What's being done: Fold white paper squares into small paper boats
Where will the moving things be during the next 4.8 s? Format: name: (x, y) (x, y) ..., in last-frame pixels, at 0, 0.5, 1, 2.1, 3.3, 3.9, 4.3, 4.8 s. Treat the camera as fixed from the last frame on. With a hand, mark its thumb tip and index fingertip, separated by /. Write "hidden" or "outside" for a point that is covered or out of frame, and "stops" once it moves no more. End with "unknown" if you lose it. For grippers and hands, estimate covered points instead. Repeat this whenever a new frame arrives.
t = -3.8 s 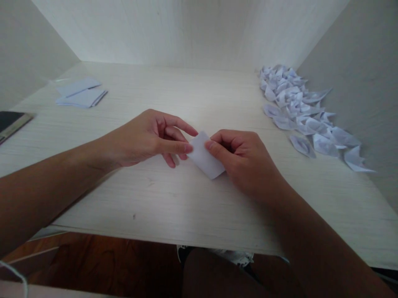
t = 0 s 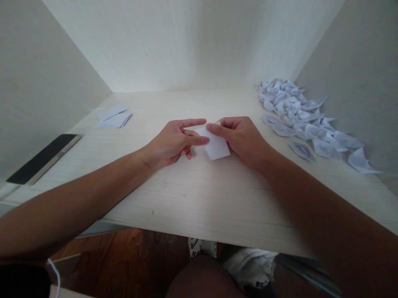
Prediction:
folded white paper square: (215, 144) (220, 142) (219, 143) (217, 138) (227, 135) (221, 130) (219, 126) (214, 112)
left hand: (213, 140)/(210, 121) (215, 139)/(209, 120) (214, 142)/(208, 120) (214, 133)/(209, 143) (216, 145)/(222, 140) (209, 135)/(217, 132) (211, 136)/(215, 131) (209, 129)/(209, 122)
right hand: (207, 127)/(216, 138) (205, 125)/(218, 138) (209, 133)/(212, 138) (210, 124)/(215, 130) (216, 121)/(224, 123) (219, 116)/(222, 123) (223, 115)/(220, 115) (214, 123)/(213, 125)

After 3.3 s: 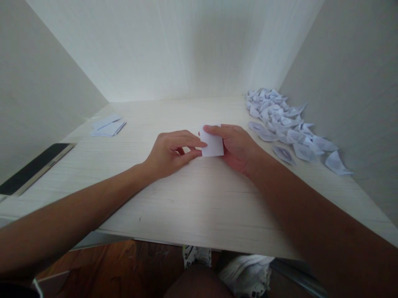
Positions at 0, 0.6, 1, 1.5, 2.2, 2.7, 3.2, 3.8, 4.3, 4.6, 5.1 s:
folded white paper square: (211, 142) (205, 137) (203, 133) (197, 120) (198, 126) (196, 127) (194, 130) (195, 135) (196, 136) (196, 137) (196, 142)
left hand: (201, 151)/(207, 146) (194, 141)/(201, 139) (196, 143)/(199, 138) (194, 136)/(193, 130) (191, 128)/(187, 118) (193, 126)/(189, 118) (193, 127)/(189, 120) (197, 130)/(192, 126) (197, 132)/(193, 126) (196, 132)/(193, 128) (196, 137)/(193, 132)
right hand: (200, 129)/(208, 130) (202, 124)/(206, 130) (206, 123)/(204, 123) (197, 130)/(197, 133) (193, 125)/(203, 133) (192, 124)/(203, 114) (193, 127)/(196, 120) (194, 129)/(194, 126) (193, 130)/(193, 126) (192, 132)/(193, 128) (194, 135)/(193, 135)

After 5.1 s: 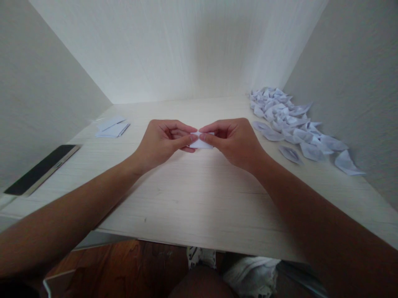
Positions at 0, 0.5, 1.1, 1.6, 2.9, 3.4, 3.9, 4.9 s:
folded white paper square: (200, 142) (201, 147) (201, 152) (201, 154) (202, 136) (202, 135) (199, 136) (198, 134)
left hand: (200, 137)/(197, 132) (200, 146)/(200, 137) (197, 154)/(195, 150) (198, 157)/(198, 152) (197, 137)/(196, 124) (198, 136)/(196, 124) (198, 139)/(198, 128) (200, 142)/(198, 121)
right hand: (198, 135)/(197, 135) (203, 143)/(203, 146) (200, 147)/(201, 152) (201, 149)/(202, 154) (203, 132)/(206, 134) (199, 130)/(206, 134) (196, 131)/(203, 135) (196, 129)/(200, 134)

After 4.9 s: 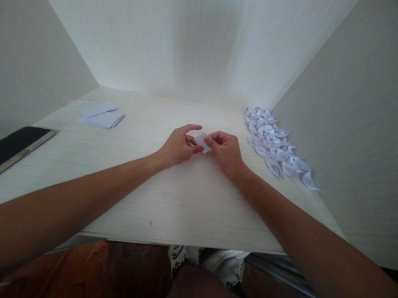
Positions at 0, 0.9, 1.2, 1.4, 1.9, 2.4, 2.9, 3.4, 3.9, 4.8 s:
folded white paper square: (203, 142) (206, 142) (207, 141) (209, 140) (211, 140) (212, 150) (204, 146) (183, 159) (177, 162) (175, 164)
left hand: (205, 149)/(203, 128) (212, 154)/(205, 125) (212, 150)/(206, 124) (211, 141)/(208, 130) (212, 136)/(209, 129) (213, 146)/(205, 142) (205, 138)/(199, 144) (184, 155)/(181, 149) (176, 153)/(176, 150) (170, 157)/(176, 161)
right hand: (204, 138)/(206, 142) (207, 136)/(208, 142) (209, 135)/(211, 141) (211, 133)/(212, 139) (216, 133)/(212, 138) (212, 136)/(208, 139) (205, 144)/(206, 136) (192, 158)/(188, 155) (182, 167)/(180, 165) (181, 168)/(179, 169)

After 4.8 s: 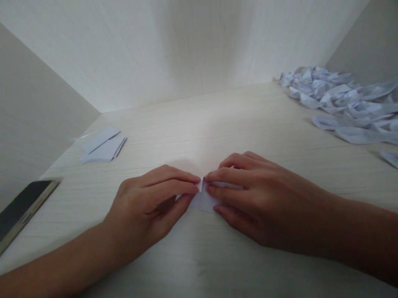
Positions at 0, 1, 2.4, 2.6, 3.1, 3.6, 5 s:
left hand: (191, 190)/(202, 193) (184, 193)/(203, 194) (194, 200)/(206, 198) (196, 212)/(208, 202) (196, 213)/(207, 201) (192, 212)/(205, 204) (190, 234)/(193, 204)
right hand: (213, 204)/(210, 202) (212, 202)/(206, 199) (218, 196)/(210, 192) (217, 198)/(209, 193) (218, 198)/(213, 201) (219, 199)/(212, 200) (220, 201)/(201, 199)

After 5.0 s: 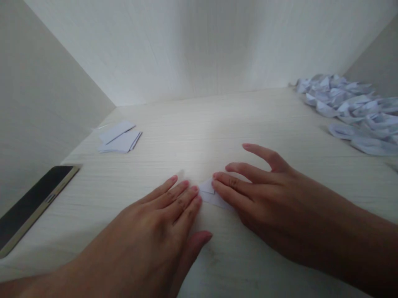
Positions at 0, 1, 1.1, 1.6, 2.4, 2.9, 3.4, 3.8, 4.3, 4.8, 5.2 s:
folded white paper square: (210, 194) (227, 198) (228, 196) (232, 208) (231, 243) (233, 250) (240, 271) (234, 251) (239, 258) (239, 205) (235, 197)
left hand: (209, 226)/(208, 199) (209, 243)/(227, 225) (210, 247)/(229, 226) (210, 250)/(232, 223) (211, 234)/(212, 223) (222, 252)/(228, 216) (212, 243)/(221, 233) (213, 242)/(224, 225) (221, 237)/(218, 237) (218, 223)/(229, 207) (220, 221)/(230, 203)
right hand: (237, 199)/(216, 196) (232, 191)/(216, 172) (235, 188)/(221, 171) (229, 199)/(222, 173) (226, 230)/(208, 192) (233, 231)/(210, 214) (248, 276)/(213, 230) (240, 250)/(210, 207) (242, 244)/(204, 204) (229, 186)/(228, 173) (230, 178)/(231, 169)

